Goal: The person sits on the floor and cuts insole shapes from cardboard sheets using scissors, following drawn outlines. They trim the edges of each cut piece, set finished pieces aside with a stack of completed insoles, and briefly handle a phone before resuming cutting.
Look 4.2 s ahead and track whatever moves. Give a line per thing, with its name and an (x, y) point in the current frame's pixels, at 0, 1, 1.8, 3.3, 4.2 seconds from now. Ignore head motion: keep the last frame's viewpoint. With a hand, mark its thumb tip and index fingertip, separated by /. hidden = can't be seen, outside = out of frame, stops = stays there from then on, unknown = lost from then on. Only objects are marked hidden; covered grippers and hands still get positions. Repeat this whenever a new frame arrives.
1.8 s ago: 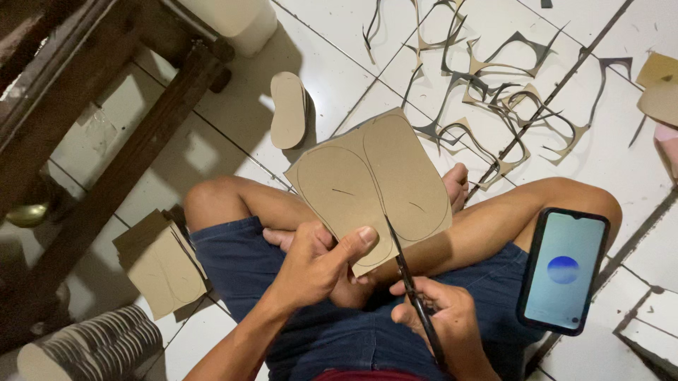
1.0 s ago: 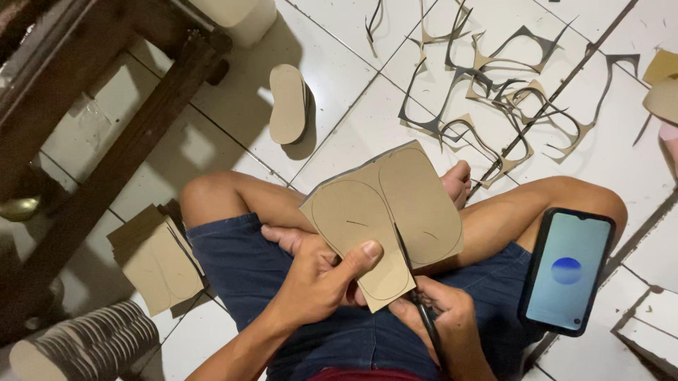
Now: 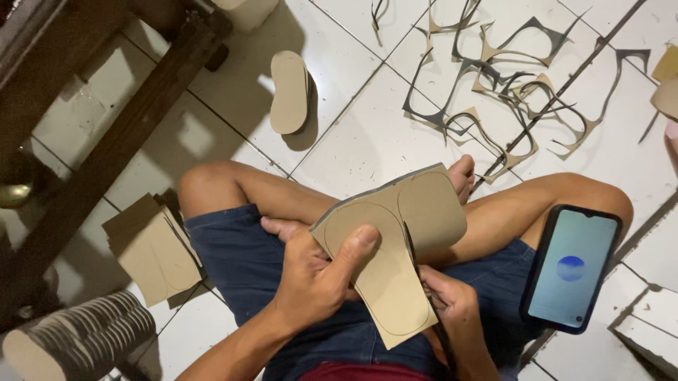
cardboard sheet with drawn outlines: (390, 241) (395, 265) (381, 270) (332, 212) (351, 207)
left hand: (367, 236)/(374, 255) (372, 247)/(388, 244) (373, 256)/(384, 264) (364, 261)/(374, 250) (365, 259)/(376, 256)
right hand: (421, 287)/(399, 276) (405, 302)/(400, 290) (396, 309)/(405, 310) (411, 322)/(394, 292) (411, 328)/(391, 289)

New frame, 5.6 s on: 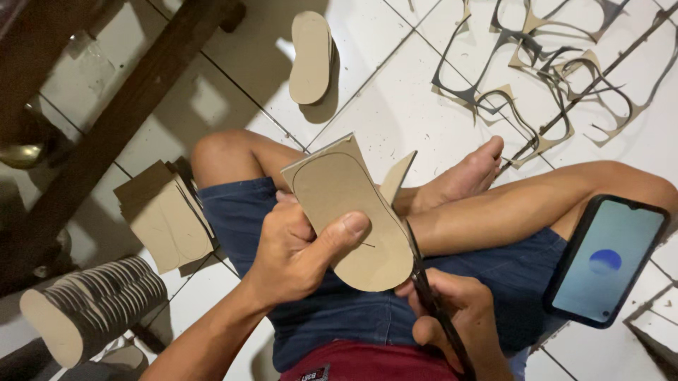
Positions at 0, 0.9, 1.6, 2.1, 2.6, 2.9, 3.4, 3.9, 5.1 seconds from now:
black scissors: (424, 286) (436, 300) (449, 320) (445, 307) (430, 295) (420, 287) (415, 285) (424, 272) (425, 278)
tan cardboard insole with grey back: (352, 217) (383, 257) (396, 283) (398, 296) (389, 308) (384, 307) (356, 305) (341, 276) (331, 246)
cardboard sheet with drawn outlines: (396, 180) (418, 215) (423, 209) (397, 194) (403, 194) (382, 204) (383, 215) hidden (394, 209)
left hand: (358, 221)/(361, 234) (381, 252)/(398, 258) (385, 241)/(400, 222) (383, 244)/(398, 232) (385, 249)/(399, 247) (386, 259)/(398, 257) (381, 256)/(366, 271) (379, 201)/(391, 189) (372, 240)/(379, 248)
right hand: (415, 332)/(405, 297) (402, 308)/(399, 283) (415, 298)/(410, 278) (402, 299)/(401, 281) (396, 294)/(391, 278) (401, 303)/(393, 281) (396, 309)/(395, 294) (410, 307)/(404, 288) (416, 315)/(398, 283)

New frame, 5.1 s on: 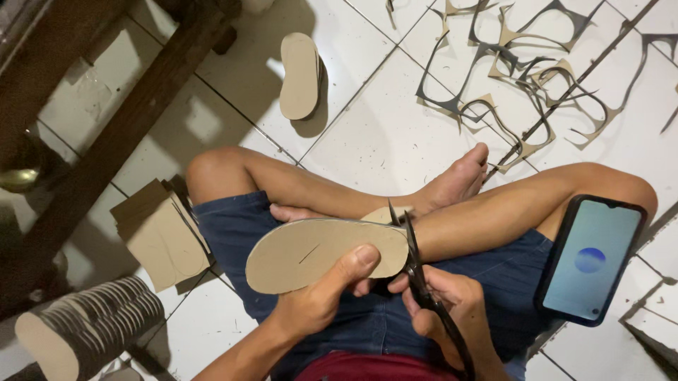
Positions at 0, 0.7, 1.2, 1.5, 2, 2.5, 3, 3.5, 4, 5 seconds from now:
black scissors: (420, 284) (414, 286) (412, 285) (423, 281) (464, 263) (457, 242) (451, 233) (425, 255) (459, 248) (444, 289)
tan cardboard insole with grey back: (323, 254) (320, 244) (322, 234) (326, 227) (407, 253) (312, 122) (302, 78) stops
cardboard sheet with drawn outlines: (383, 216) (384, 215) (383, 204) (383, 204) (383, 204) (383, 204) (383, 204) (374, 229) (423, 226) (439, 307)
left hand: (364, 247)/(372, 255) (363, 250)/(363, 257) (364, 255)/(353, 268) (366, 256)/(366, 258) (371, 220)/(385, 198) (305, 157)/(308, 128) (293, 117)/(306, 93) (382, 195)/(385, 185) (408, 271)/(418, 270) (395, 222)/(390, 241)
right hand: (411, 320)/(394, 290) (420, 326)/(389, 289) (415, 331)/(394, 302) (406, 328)/(415, 306) (422, 285)/(427, 263) (434, 254)/(426, 247) (430, 250)/(420, 242) (409, 271)/(409, 258) (427, 255)/(427, 246) (417, 282)/(407, 263)

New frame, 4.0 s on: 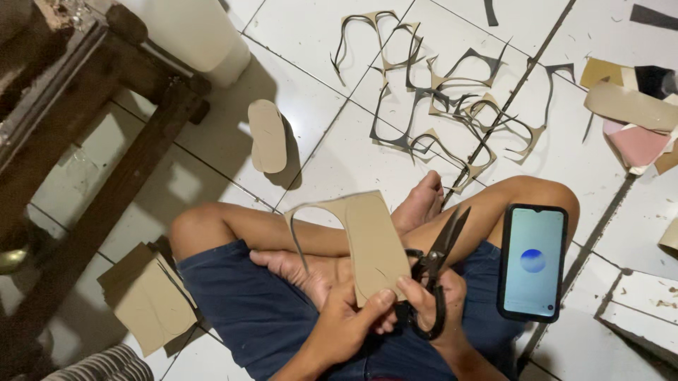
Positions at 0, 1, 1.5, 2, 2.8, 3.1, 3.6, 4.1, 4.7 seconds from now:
black scissors: (432, 267) (427, 310) (419, 315) (417, 317) (408, 312) (406, 312) (402, 310) (405, 294) (401, 299)
cardboard sheet with drawn outlines: (371, 246) (344, 291) (348, 294) (343, 290) (327, 295) (318, 292) (305, 300) (309, 257) (293, 255)
left hand: (386, 295)/(397, 293) (362, 249)/(361, 268) (361, 271)/(364, 288) (359, 271)/(351, 300) (366, 282)/(367, 293) (362, 285)/(370, 291) (359, 287)/(359, 300) (374, 277)/(368, 253) (345, 263)/(359, 267)
right hand: (405, 278)/(404, 269) (401, 307)/(390, 290) (394, 313)/(384, 290) (393, 321)/(384, 304) (392, 330)/(377, 297) (391, 333)/(376, 301) (390, 337)/(384, 317) (389, 322)/(387, 300) (394, 324)/(378, 293)

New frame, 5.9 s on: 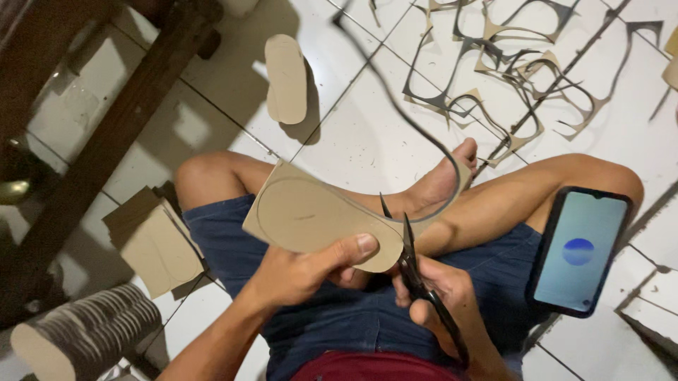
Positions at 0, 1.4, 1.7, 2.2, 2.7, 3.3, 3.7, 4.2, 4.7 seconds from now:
black scissors: (415, 282) (425, 300) (431, 305) (433, 306) (424, 295) (421, 289) (418, 285) (418, 278) (420, 285)
cardboard sheet with drawn outlines: (323, 222) (454, 241) (491, 227) (484, 233) (471, 223) (454, 247) (412, 229) (353, 202) (375, 186)
tan cardboard insole with grey back: hidden (364, 242) (364, 249) (376, 265) (373, 284) (373, 304) (361, 303) (340, 278) (336, 267)
left hand: (368, 238)/(372, 249) (369, 245)/(373, 262) (363, 240)/(373, 247) (365, 246)/(375, 227) (371, 256)/(387, 259) (379, 269)/(395, 274) (376, 272)/(392, 266) (338, 198)/(353, 191) (365, 255)/(376, 237)
right hand: (416, 315)/(387, 276) (395, 309)/(391, 285) (397, 315)/(402, 298) (395, 300)/(391, 289) (398, 301)/(391, 289) (402, 304)/(393, 271) (404, 309)/(395, 288) (399, 307)/(396, 291) (414, 316)/(391, 275)

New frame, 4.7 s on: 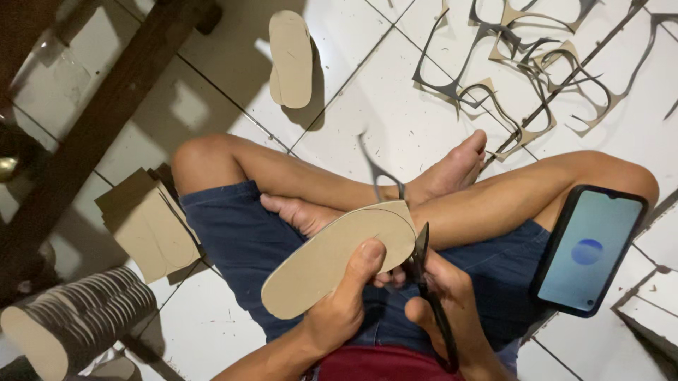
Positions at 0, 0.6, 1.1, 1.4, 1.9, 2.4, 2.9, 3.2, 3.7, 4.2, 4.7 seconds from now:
black scissors: (423, 282) (416, 282) (414, 284) (412, 286) (413, 292) (418, 293) (462, 248) (449, 248) (438, 283) (469, 244) (438, 237)
cardboard sheet with drawn outlines: (381, 178) (380, 188) (405, 192) (369, 189) (378, 188) (376, 200) (398, 165) stops
tan cardboard insole with grey back: (337, 259) (324, 241) (325, 248) (324, 245) (329, 242) (330, 238) (402, 248) (384, 237) (391, 238) (409, 235) (404, 235)
left hand: (368, 249)/(378, 230) (360, 241)/(366, 243) (363, 252)/(365, 250) (362, 259)/(362, 252) (357, 264)/(362, 262) (353, 262)/(357, 256) (385, 225)/(379, 180) (372, 227)/(386, 205) (373, 229)/(389, 213) (384, 250)/(399, 214) (396, 245)/(406, 223)
right hand: (417, 314)/(392, 269) (408, 322)/(389, 290) (410, 323)/(404, 305) (406, 326)/(391, 296) (410, 338)/(402, 309) (403, 342)/(420, 322) (419, 270)/(423, 257) (427, 270)/(418, 270) (407, 280)/(407, 266) (433, 266)/(425, 254) (426, 243)/(401, 245)

